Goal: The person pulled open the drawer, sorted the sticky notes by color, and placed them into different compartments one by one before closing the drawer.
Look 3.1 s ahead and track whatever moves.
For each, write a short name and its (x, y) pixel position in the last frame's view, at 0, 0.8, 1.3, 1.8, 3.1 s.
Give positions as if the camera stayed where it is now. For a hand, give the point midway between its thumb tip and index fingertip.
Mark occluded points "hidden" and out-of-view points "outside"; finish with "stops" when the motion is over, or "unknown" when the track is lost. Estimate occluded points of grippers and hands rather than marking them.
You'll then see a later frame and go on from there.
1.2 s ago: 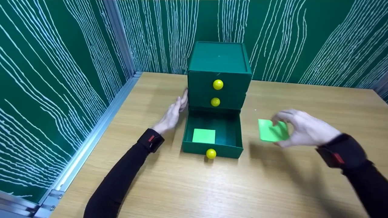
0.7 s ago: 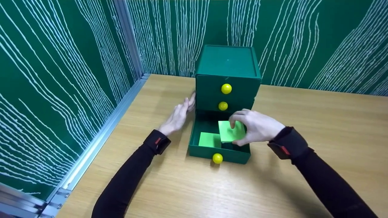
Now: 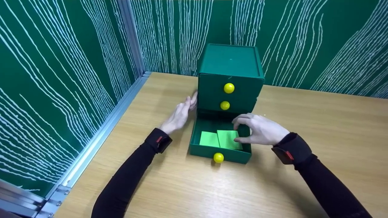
green drawer with yellow knob: (221, 142) (221, 142) (222, 136) (221, 128) (223, 117)
right hand: (243, 135) (239, 177) (234, 163) (230, 151) (233, 133)

